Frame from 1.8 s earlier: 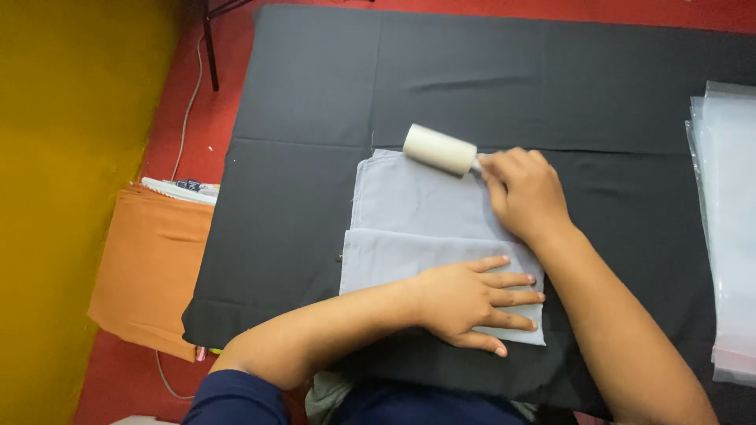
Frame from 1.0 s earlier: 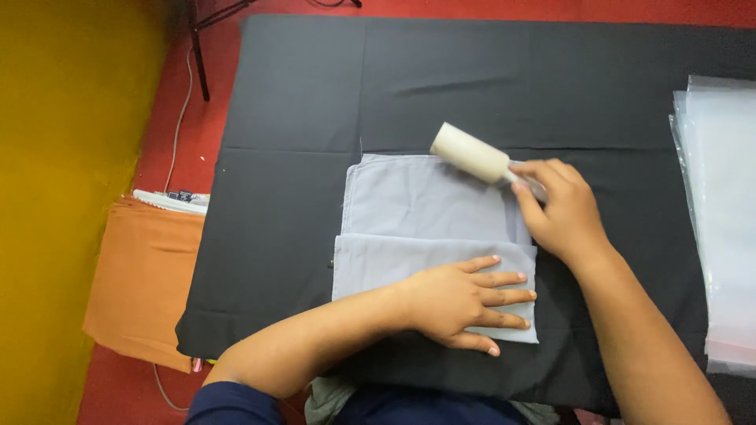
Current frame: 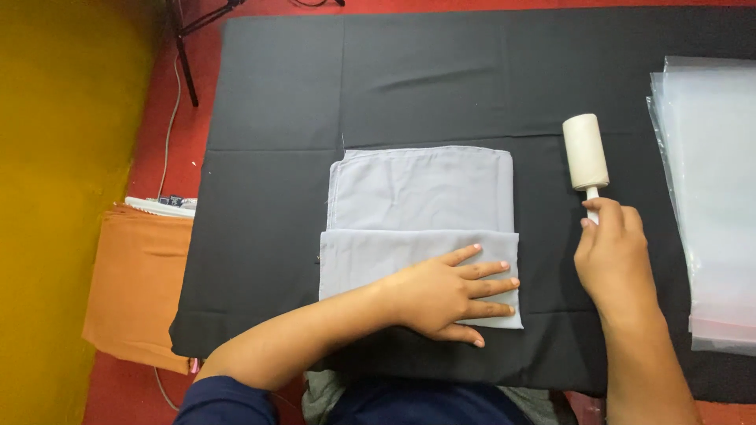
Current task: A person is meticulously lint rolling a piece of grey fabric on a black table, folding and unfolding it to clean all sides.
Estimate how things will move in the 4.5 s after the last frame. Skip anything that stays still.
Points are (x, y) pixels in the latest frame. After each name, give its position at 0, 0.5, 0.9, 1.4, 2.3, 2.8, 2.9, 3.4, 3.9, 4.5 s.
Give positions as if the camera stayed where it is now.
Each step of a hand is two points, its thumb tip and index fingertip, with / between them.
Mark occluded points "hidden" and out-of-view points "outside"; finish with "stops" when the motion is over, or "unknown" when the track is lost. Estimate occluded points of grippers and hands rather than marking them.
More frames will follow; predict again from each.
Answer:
light grey fabric: (421, 235) (422, 236) (425, 233) (427, 228) (463, 97) (435, 142) (435, 150) (432, 219) (432, 227) (428, 230)
white lint roller: (588, 170) (577, 190) stops
left hand: (481, 344)/(509, 310) (382, 251)/(385, 228) (369, 235)/(367, 221) (372, 209)/(378, 145) (335, 118)/(345, 99) (345, 193)/(355, 183) (347, 206)/(354, 195) (345, 306)/(350, 291) (412, 297)/(400, 271) (392, 163)/(390, 141)
right hand: (590, 223)/(589, 205) (490, 245)/(487, 227) (503, 229)/(500, 218) (492, 201)/(495, 196) (569, 117)/(564, 117) (534, 191)/(512, 181) (539, 202)/(515, 191) (536, 300)/(514, 289) (474, 298)/(470, 266) (494, 157)/(488, 141)

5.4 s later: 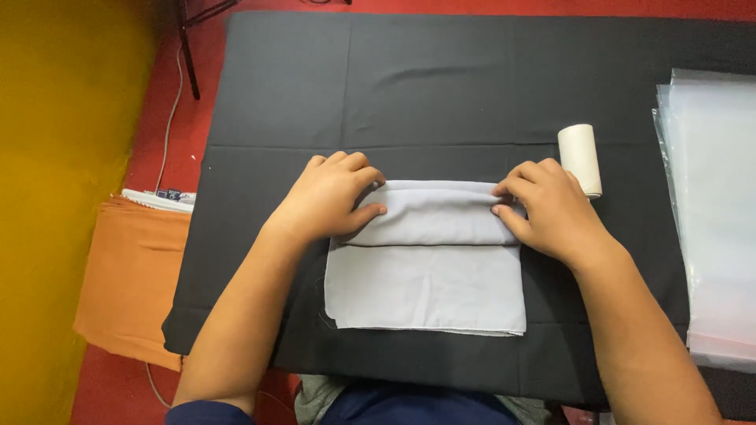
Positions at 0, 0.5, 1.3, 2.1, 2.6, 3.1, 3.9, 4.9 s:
light grey fabric: (426, 255) (426, 258) (426, 238) (429, 172) stops
white lint roller: (582, 178) (582, 178) (582, 178) (582, 178) (582, 178) (527, 248) (508, 309) (390, 273)
left hand: (381, 211)/(377, 189) (384, 244)/(383, 220) (357, 174)/(349, 171) (413, 266)/(409, 212) (412, 255)/(401, 214) (458, 190)/(475, 170) (458, 189)/(476, 170) (386, 167)/(396, 138)
right hand: (502, 210)/(500, 197) (505, 247)/(501, 235) (521, 180)/(508, 180) (442, 276)/(447, 221) (571, 231)/(590, 214) (569, 274)/(562, 255) (551, 314)/(538, 306) (486, 287)/(477, 276)

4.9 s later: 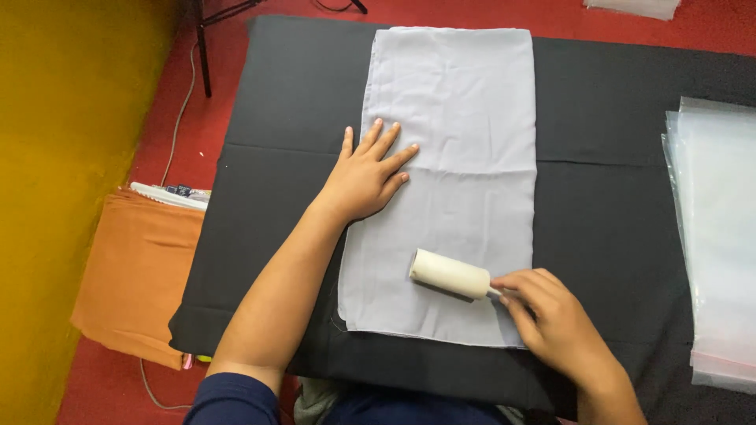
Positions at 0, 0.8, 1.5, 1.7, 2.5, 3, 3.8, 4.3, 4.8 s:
white lint roller: (468, 280) (403, 283) (381, 302) (376, 308) (374, 296) (418, 274) (375, 156) (418, 233) (469, 209)
left hand: (405, 175)/(416, 147) (393, 162)/(398, 136) (394, 167)/(396, 134) (393, 166)/(395, 135) (393, 166)/(395, 134) (410, 183)/(422, 165) (467, 369)/(506, 328) (470, 376)/(510, 333) (471, 381)/(509, 335)
right hand: (502, 298)/(493, 286) (451, 296)/(439, 285) (438, 307)/(426, 298) (438, 309)/(421, 300) (438, 301)/(421, 289) (484, 288)/(478, 274) (429, 175)/(414, 166) (470, 251)/(455, 248) (505, 232)/(497, 219)

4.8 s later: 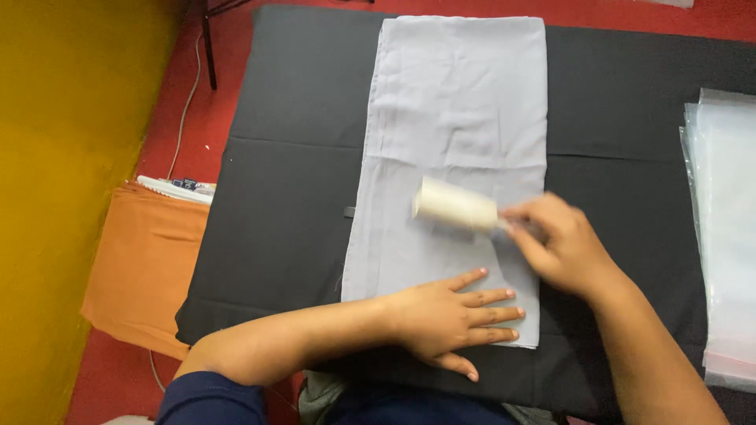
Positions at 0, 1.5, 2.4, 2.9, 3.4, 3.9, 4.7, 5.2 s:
white lint roller: (475, 211) (557, 177) (518, 310) (497, 268) (469, 264) (435, 310) (391, 318) (433, 251)
left hand: (475, 380)/(515, 334) (506, 391)/(553, 342) (436, 180)/(453, 166) (422, 154)/(435, 132) (394, 144)/(404, 127) (383, 139)/(386, 121) (383, 141)/(379, 122) (385, 135)/(383, 111)
right hand: (512, 230)/(504, 216) (587, 204)/(584, 189) (559, 321)/(543, 312) (533, 292)/(523, 279) (500, 286)/(493, 273) (468, 317)/(456, 309) (429, 319)/(412, 315) (459, 291)/(454, 284)

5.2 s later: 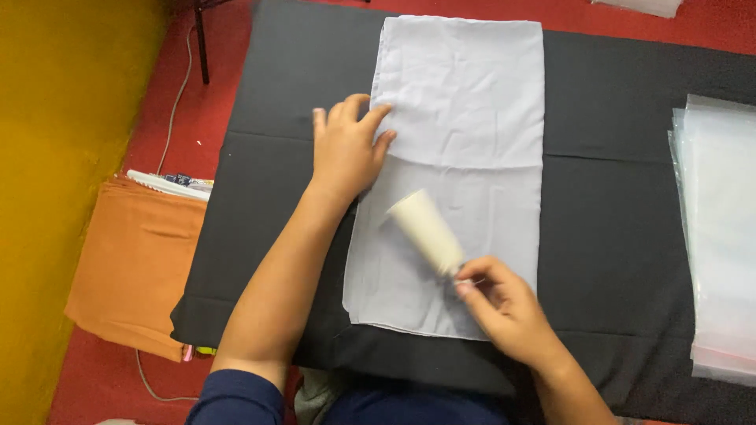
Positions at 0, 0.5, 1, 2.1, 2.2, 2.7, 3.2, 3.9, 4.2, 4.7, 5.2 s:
white lint roller: (437, 248) (469, 222) (442, 238) (464, 254) (447, 260) (468, 269) (479, 278) (483, 303) (535, 280) (468, 331) (444, 287)
left hand: (389, 132)/(387, 108) (424, 220)/(414, 178) (422, 219)/(415, 178) (423, 218)/(417, 174) (422, 219)/(416, 175) (423, 220)/(416, 176) (451, 303)/(444, 215) (412, 333)/(418, 221) (414, 330)/(418, 222) (388, 180)/(396, 177) (373, 173)/(384, 162)
right hand: (462, 288)/(458, 281) (464, 263)/(459, 251) (440, 281)/(434, 271) (457, 299)/(456, 286) (445, 302)/(440, 291) (459, 312)/(457, 298) (469, 323)/(465, 310) (481, 347)/(478, 336) (548, 325)/(544, 318) (507, 334)/(497, 335) (481, 302)/(471, 294)

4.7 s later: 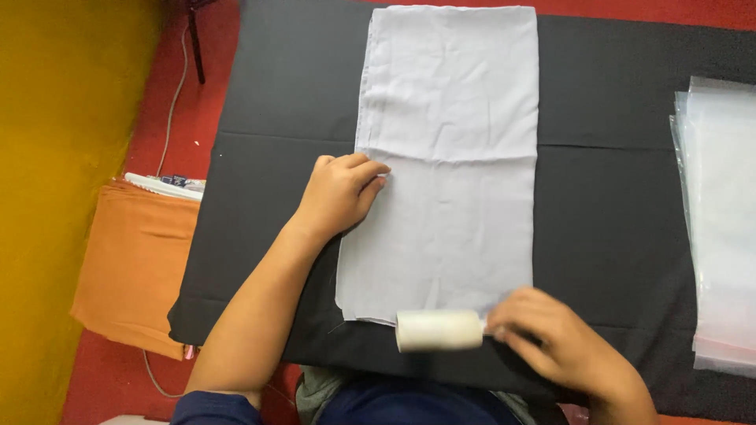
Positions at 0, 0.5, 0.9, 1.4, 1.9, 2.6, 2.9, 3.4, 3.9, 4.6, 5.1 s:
white lint roller: (459, 329) (435, 285) (405, 274) (399, 255) (462, 185) (406, 135) (447, 232) (466, 141) (467, 223) (493, 229) (521, 176)
left hand: (378, 178)/(386, 174) (363, 171)/(374, 159) (364, 168)/(368, 158) (365, 171)/(367, 158) (470, 330)/(490, 302) (468, 354)/(505, 314) (471, 357)/(507, 314) (467, 365)/(507, 318) (501, 370)/(536, 320) (494, 372)/(535, 329) (493, 375)/(537, 332)
right hand: (499, 332)/(489, 333) (472, 300)/(462, 292) (442, 289)/(433, 282) (431, 275)/(422, 263) (494, 217)/(490, 200) (437, 152)/(428, 142) (482, 240)/(473, 234) (494, 164)/(490, 152) (498, 237)/(494, 230) (521, 244)/(519, 235) (549, 205)/(548, 193)

